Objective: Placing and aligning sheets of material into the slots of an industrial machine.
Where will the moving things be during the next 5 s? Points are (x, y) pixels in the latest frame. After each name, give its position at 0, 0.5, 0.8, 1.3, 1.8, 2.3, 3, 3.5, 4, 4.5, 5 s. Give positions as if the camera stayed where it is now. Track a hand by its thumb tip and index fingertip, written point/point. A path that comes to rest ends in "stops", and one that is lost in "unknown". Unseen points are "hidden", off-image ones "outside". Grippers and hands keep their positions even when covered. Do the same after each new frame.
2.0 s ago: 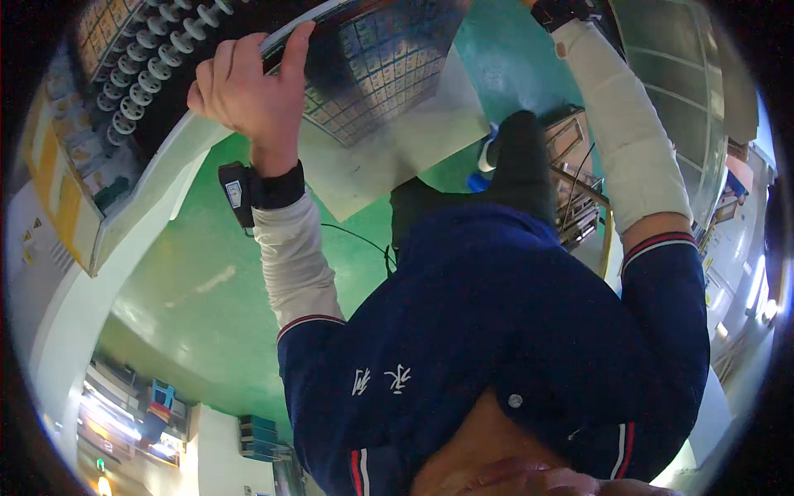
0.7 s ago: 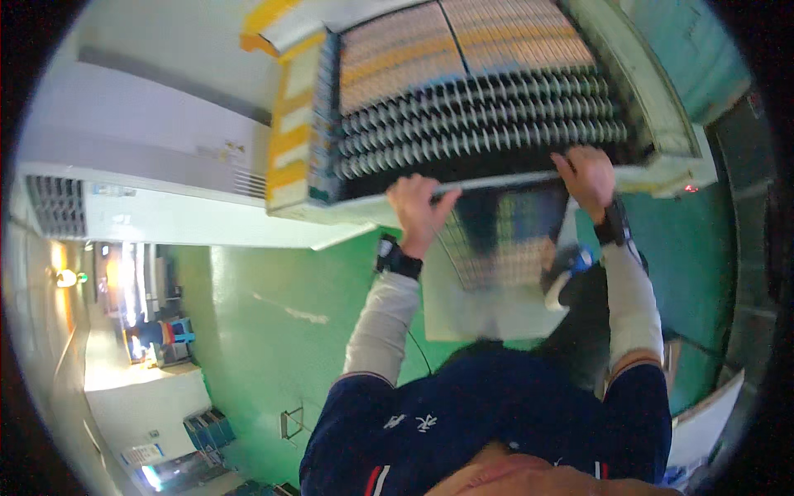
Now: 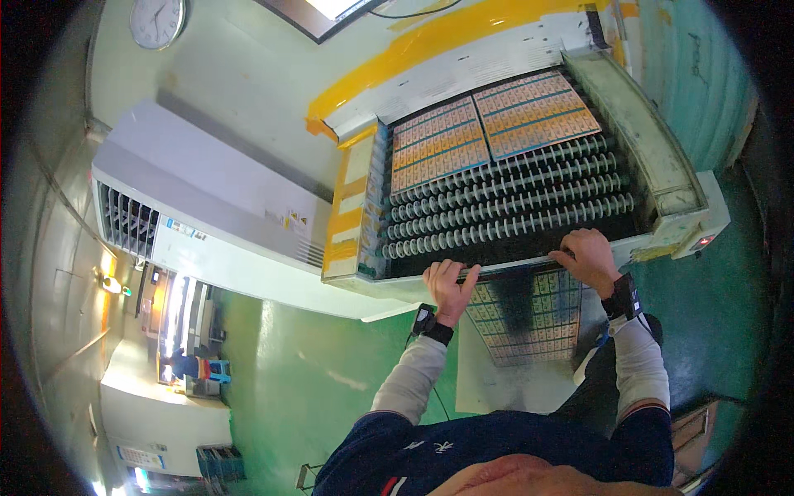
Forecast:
stack of copper circuit board panels: (527, 312) (526, 319) (526, 315) (527, 315) (527, 316) (526, 318) (533, 323) (533, 323) (534, 340) (523, 345) (513, 344)
left hand: (477, 269)/(464, 271) (476, 269)/(465, 272) (477, 268)/(464, 271) (475, 269)/(464, 271) (475, 269)/(463, 271) (474, 267)/(462, 270) (489, 286)/(485, 265) (490, 307)/(484, 286) (485, 335)/(480, 324) (487, 347)/(479, 340) (474, 352)/(469, 347)
right hand: (553, 258)/(571, 255) (565, 255)/(573, 254) (656, 225)/(653, 230) (715, 238)/(707, 243) (628, 245)/(623, 256) (575, 264)/(584, 268) (577, 277)/(580, 273) (579, 290)/(580, 275) (569, 327)/(572, 310) (566, 331)/(564, 323) (548, 318)/(548, 312)

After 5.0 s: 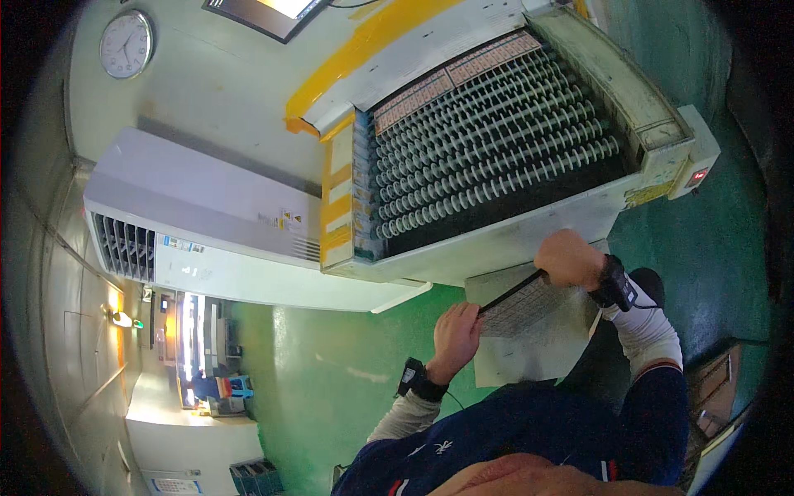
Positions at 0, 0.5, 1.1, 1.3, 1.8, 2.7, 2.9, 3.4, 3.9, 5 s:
stack of copper circuit board panels: (521, 304) (522, 285) (535, 263) stops
left hand: (482, 318)/(477, 313) (481, 285)/(479, 277) (480, 261)/(468, 253) (479, 253)/(466, 246) (476, 254)/(461, 246) (473, 254)/(460, 247) (472, 254)/(459, 247) (475, 253)/(460, 247) (476, 254)/(462, 245) (486, 253)/(473, 245)
right hand: (552, 272)/(551, 266) (562, 273)/(563, 266) (678, 178)/(672, 193) (703, 196)/(696, 201) (698, 194)/(692, 201) (691, 191)/(691, 192) (691, 191)/(690, 191) (691, 190)/(690, 191) (692, 190)/(691, 191) (709, 193)/(705, 192)

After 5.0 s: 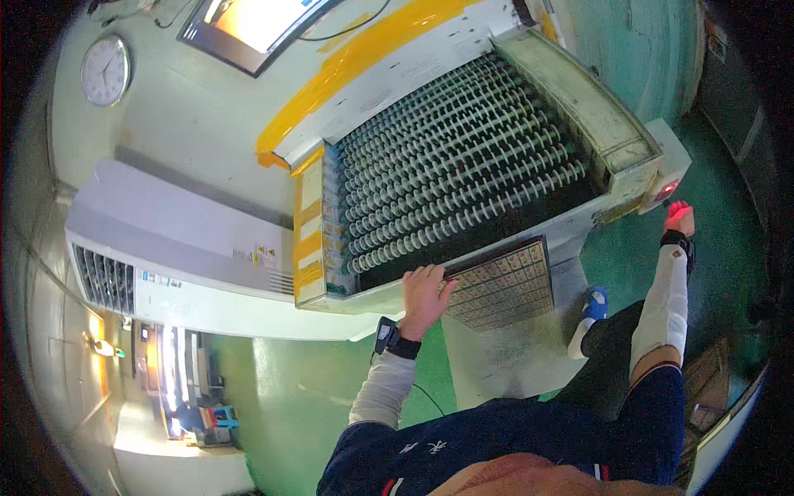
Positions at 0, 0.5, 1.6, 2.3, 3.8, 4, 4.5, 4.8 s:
stack of copper circuit board panels: (501, 285) (499, 290) (495, 310) (493, 303) stops
left hand: (455, 283)/(441, 276) (458, 281)/(446, 269) (470, 310)/(460, 298) (479, 289)/(479, 277) (482, 277)/(478, 264) stops
right hand: (681, 199)/(678, 199) (573, 201)/(571, 198) (497, 306)/(502, 292) (494, 282)/(498, 275) (492, 271)/(496, 261) stops

